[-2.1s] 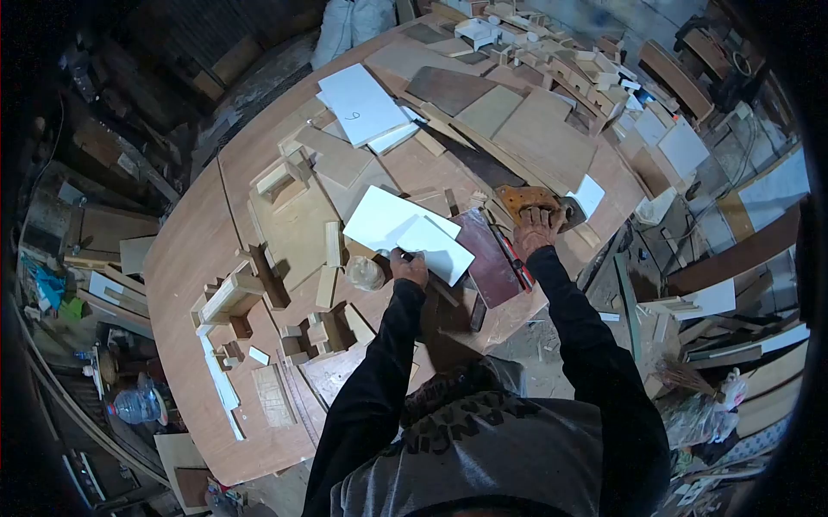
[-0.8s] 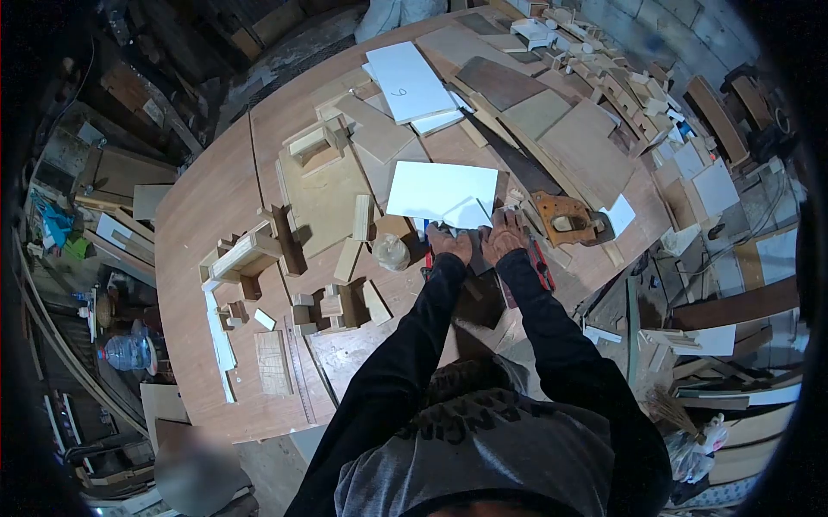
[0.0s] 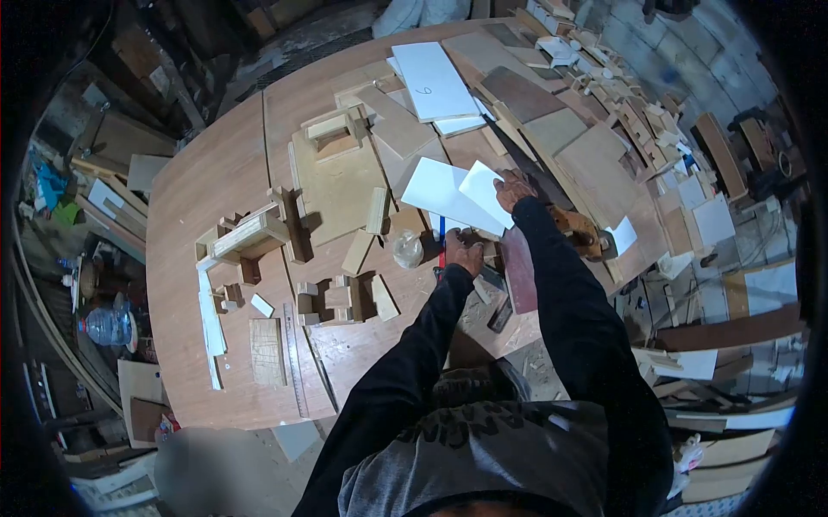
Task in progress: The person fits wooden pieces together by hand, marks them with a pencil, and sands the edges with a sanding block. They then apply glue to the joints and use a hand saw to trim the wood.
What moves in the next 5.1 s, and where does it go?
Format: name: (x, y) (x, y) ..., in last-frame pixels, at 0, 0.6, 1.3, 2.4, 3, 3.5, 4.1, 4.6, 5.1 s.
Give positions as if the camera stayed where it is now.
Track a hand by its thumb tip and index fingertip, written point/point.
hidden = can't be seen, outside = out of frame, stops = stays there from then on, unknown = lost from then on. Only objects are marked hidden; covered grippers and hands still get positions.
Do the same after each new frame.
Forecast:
pair of white boards: (458, 196) (482, 182) (546, 211) stops
small white square panel: hidden (446, 221) hidden (481, 286) (383, 344) (344, 340) (330, 336) (332, 327) (323, 331)
dark pencil: (467, 235) (470, 214) hidden hidden hidden hidden hidden hidden hidden
left hand: (475, 244)/(460, 230) (490, 218)/(471, 198) (455, 213)/(453, 196) (476, 289)/(467, 280) (371, 351)/(365, 347) (344, 351)/(325, 341) (342, 343)/(304, 339) (340, 335)/(303, 334) (338, 332)/(302, 333)
right hand: (494, 179)/(501, 172) (516, 184)/(527, 179) (573, 223)/(580, 213) (486, 286)/(489, 271) (394, 346)/(390, 336) (360, 355)/(361, 347) (366, 345)/(360, 337) (367, 351)/(365, 344) (325, 343)/(322, 330)

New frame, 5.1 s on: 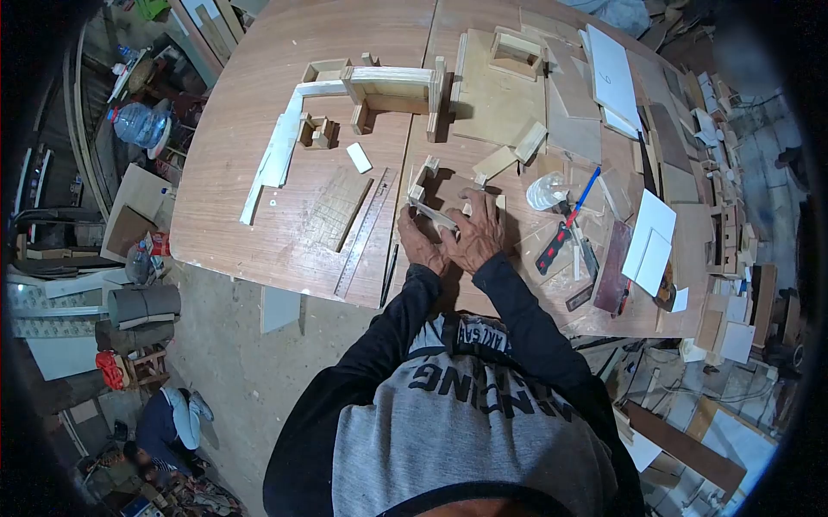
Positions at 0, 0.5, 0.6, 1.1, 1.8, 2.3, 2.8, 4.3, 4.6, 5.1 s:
small white square panel: (436, 216) (434, 212) (433, 212) (436, 209) (440, 212) (438, 209) (441, 210) (527, 243) (523, 259) (511, 260)
left hand: (451, 226)/(409, 206) (447, 231)/(402, 207) (445, 230)/(402, 206) (446, 232)/(408, 207) (446, 233)/(410, 207) (438, 228)/(402, 203) (423, 224)/(398, 195) (426, 240)/(417, 223) (444, 247)/(435, 228) (454, 257)/(449, 246)
right hand: (448, 229)/(452, 214) (452, 217)/(456, 212) (451, 218)/(456, 213) (456, 217)/(456, 206) (463, 222)/(463, 208) (462, 217)/(464, 207) (462, 220)/(464, 204) (546, 253)/(547, 252) (542, 260)/(546, 252) (546, 260)/(550, 247)

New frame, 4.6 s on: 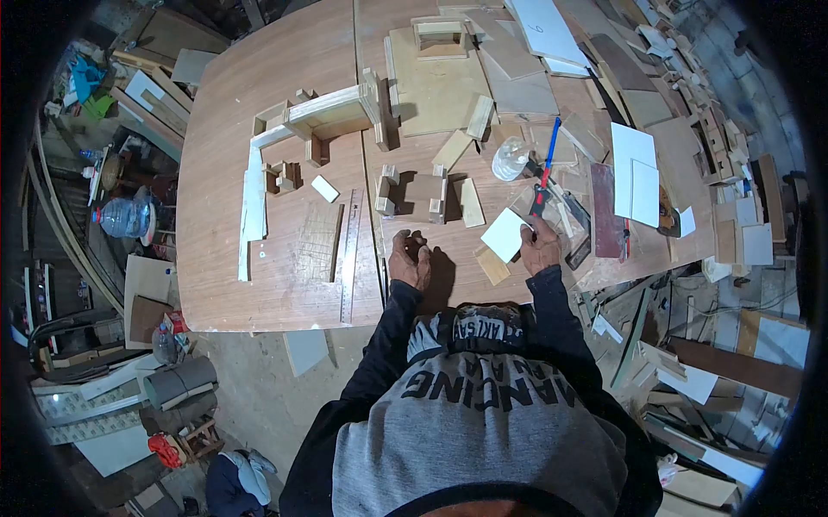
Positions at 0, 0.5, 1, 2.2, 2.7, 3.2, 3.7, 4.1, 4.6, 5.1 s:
long wooden block: hidden hidden hidden hidden hidden (562, 200) (505, 231) stops
left hand: (423, 248)/(410, 231) (436, 254)/(430, 245) (497, 258)/(497, 232) (585, 218)/(585, 214) (579, 193)/(582, 170) (559, 224)/(555, 204) (509, 244)/(490, 228) (582, 234)/(569, 218) (594, 229)/(584, 213) (591, 233)/(581, 216)
right hand: (525, 228)/(527, 220) (529, 228)/(529, 213) (655, 487)/(641, 497) (611, 248)/(634, 232) (631, 232)/(646, 217) (619, 228)/(630, 220) (611, 237)/(631, 219) (600, 235)/(622, 221) (637, 237)/(651, 230) (646, 258)/(652, 245)

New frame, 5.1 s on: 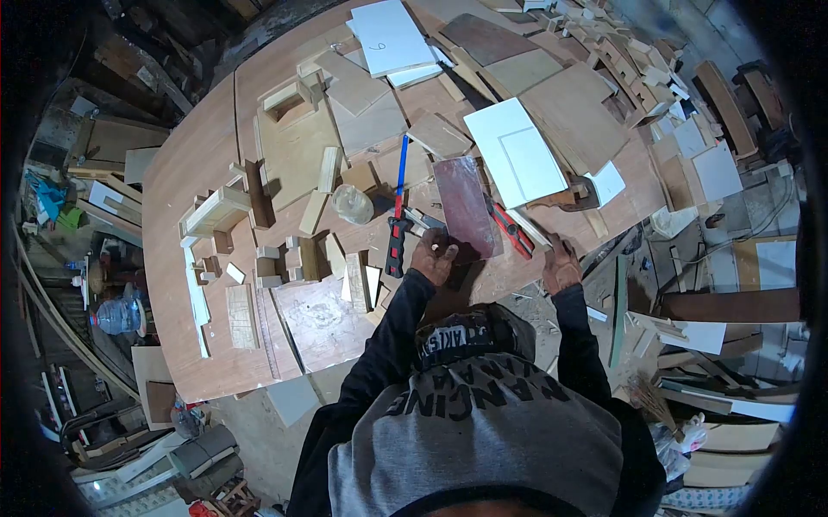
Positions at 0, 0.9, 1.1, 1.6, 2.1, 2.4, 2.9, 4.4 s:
small white square panel: (367, 284) (367, 284) (367, 284) (367, 284) (353, 288) (350, 288) (351, 282) (366, 279)
long wooden block: (357, 282) (355, 279) (336, 292) (350, 292) (328, 284) (326, 306) (330, 314) (330, 314)
flat wooden slat: (530, 229) (381, 278) (357, 281) (358, 282) hidden hidden hidden hidden
left hand: (455, 249)/(443, 233) (351, 296)/(341, 285) (343, 295)/(336, 286) (357, 293)/(344, 282) (336, 309)/(319, 287) (329, 327)/(314, 306) (311, 315)/(299, 305) (315, 191)/(314, 182)
right hand: (548, 250)/(551, 232) (393, 296)/(398, 290) (367, 300)/(372, 294) (369, 304)/(366, 293) (367, 304)/(371, 281) (363, 312)/(360, 277) (354, 295)/(358, 265) (377, 227)/(382, 213)

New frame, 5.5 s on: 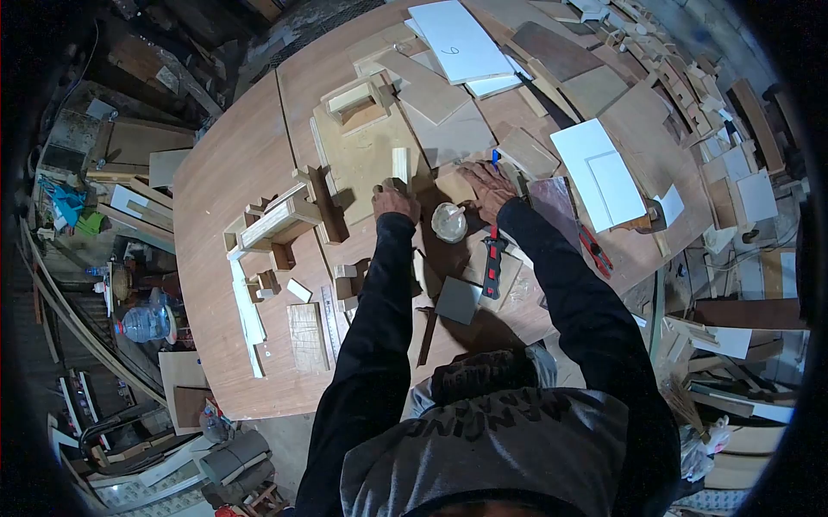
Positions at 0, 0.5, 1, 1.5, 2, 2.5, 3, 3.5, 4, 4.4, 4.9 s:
pair of white boards: (598, 174) (598, 174) (598, 174) (598, 174) (598, 174) (598, 174) (598, 174) (598, 173) (585, 170) (535, 177) (534, 176)
hand saw with orange wooden handle: (638, 217) (638, 217) (638, 217) (638, 217) (638, 217) (638, 217) (638, 217) (638, 217) (638, 217) (638, 217) (612, 174)
thick pale plywood block: (401, 169) (484, 266) (494, 268) stops
small brown square piece: (455, 185) (526, 246) (524, 270) stops
clear plastic cup: (449, 222) (449, 222) (449, 222) (450, 217) (448, 181) stops
left hand: (408, 198)/(395, 186) (467, 302)/(465, 277) (482, 302)/(476, 271) (458, 238)/(429, 214) (455, 201)/(439, 186) (472, 237)/(444, 212) (537, 241)/(521, 209) (572, 217)/(556, 198) (580, 199)/(564, 186) (530, 193)/(506, 177) (523, 198)/(502, 181)
right hand: (478, 203)/(461, 170) (537, 266)/(550, 235) (542, 280)/(549, 266) (537, 271)/(537, 273) (524, 259)/(522, 257) (544, 261)/(553, 262) (603, 240)/(601, 237) (615, 203)/(605, 210) (610, 202)/(602, 203) (588, 221)/(586, 222) (627, 227)/(628, 206)

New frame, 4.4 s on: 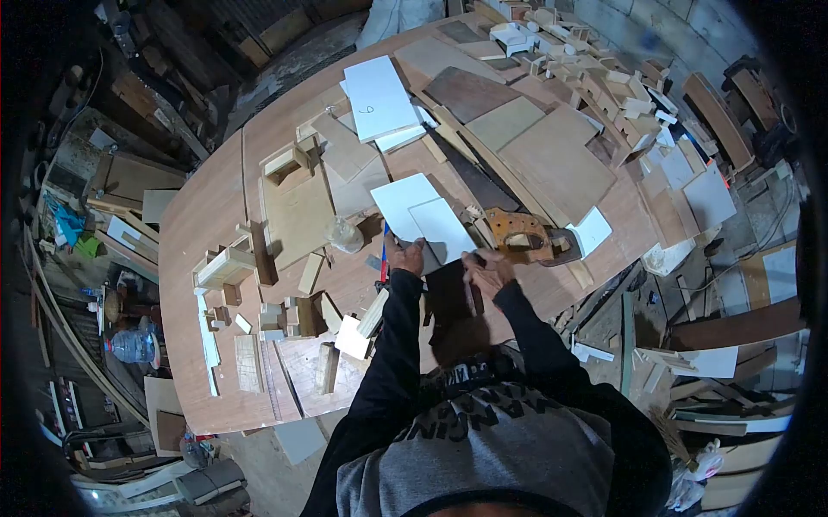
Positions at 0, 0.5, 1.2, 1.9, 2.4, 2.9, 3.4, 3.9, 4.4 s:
hand saw with orange wooden handle: (495, 209) (495, 209) (438, 222) (447, 230) (447, 230) (447, 230) (447, 230) (447, 230) (462, 226)
short pale wooden strip: hidden hidden (487, 235) (487, 235) (489, 230) (491, 225) (401, 287) (344, 350) (348, 357)
left hand: (418, 238)/(397, 225) (414, 243)/(396, 229) (413, 231)/(400, 225) (425, 238)/(395, 226) (424, 243)/(391, 230) (415, 246)/(392, 229) (390, 293)/(390, 283) (347, 348)/(342, 350) (396, 285)/(370, 270)
right hand: (465, 260)/(471, 261) (521, 261)/(520, 240) (463, 289)/(461, 267) (531, 264)/(534, 239) (507, 254)/(472, 216) (494, 229)/(497, 216) (425, 275)/(422, 274) (501, 232)/(504, 227) (476, 280)/(483, 256)

